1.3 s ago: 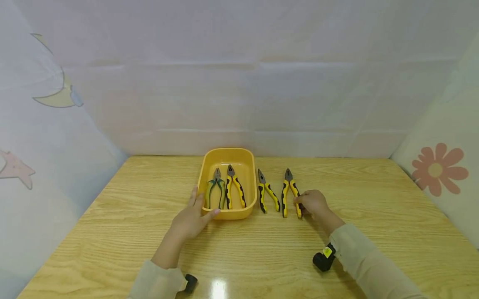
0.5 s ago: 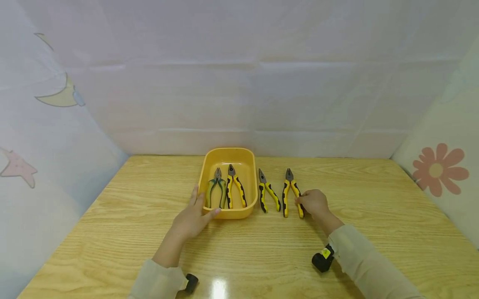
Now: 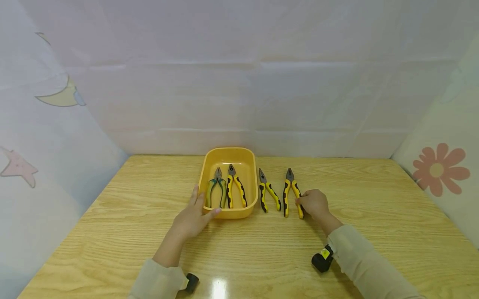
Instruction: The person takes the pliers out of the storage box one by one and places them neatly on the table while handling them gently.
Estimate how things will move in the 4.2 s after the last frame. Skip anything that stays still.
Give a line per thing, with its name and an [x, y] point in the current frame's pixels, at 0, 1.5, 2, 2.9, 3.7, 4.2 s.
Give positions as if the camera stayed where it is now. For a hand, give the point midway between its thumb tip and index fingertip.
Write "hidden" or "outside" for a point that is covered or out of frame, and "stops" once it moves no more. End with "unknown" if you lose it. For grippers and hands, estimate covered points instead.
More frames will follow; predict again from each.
right hand: [304, 204] [304, 197] [296, 193] [277, 189] [260, 189] [255, 188]

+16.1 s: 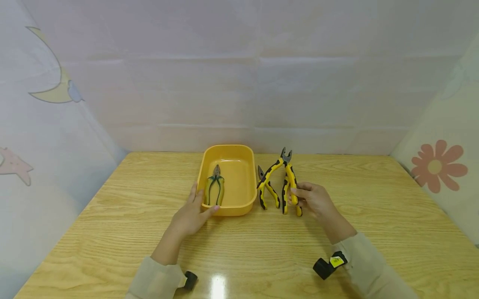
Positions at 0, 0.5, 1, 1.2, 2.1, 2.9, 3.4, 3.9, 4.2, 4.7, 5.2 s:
yellow and black combination pliers: [282, 170] [292, 173] [300, 178] [304, 181] [318, 189] [324, 194] [323, 195] [322, 195] stops
right hand: [295, 188] [307, 191] [316, 195] [320, 197] [334, 206] [342, 210] [342, 211] [341, 210] stops

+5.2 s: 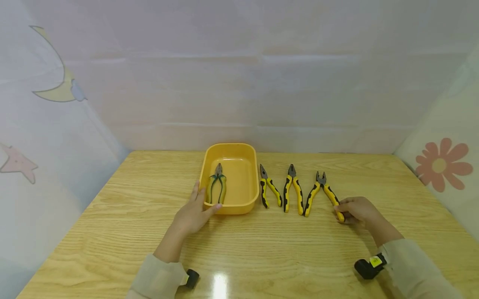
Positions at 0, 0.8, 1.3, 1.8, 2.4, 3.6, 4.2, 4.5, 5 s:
right hand: [341, 207] [341, 213] [340, 214] [340, 213] [338, 202] [309, 190] [291, 187] [285, 188] [271, 185]

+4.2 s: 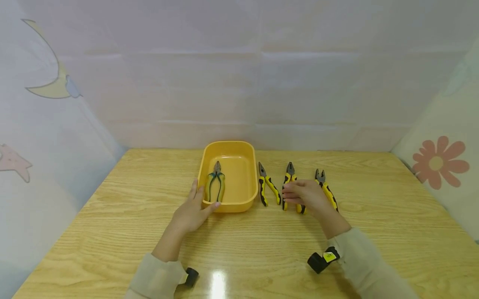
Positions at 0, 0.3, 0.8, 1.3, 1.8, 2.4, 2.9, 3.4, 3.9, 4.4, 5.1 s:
right hand: [291, 186] [284, 186] [271, 184] [262, 182] [254, 180] [244, 181] [237, 180] [231, 181] [229, 180] [228, 184] [225, 186]

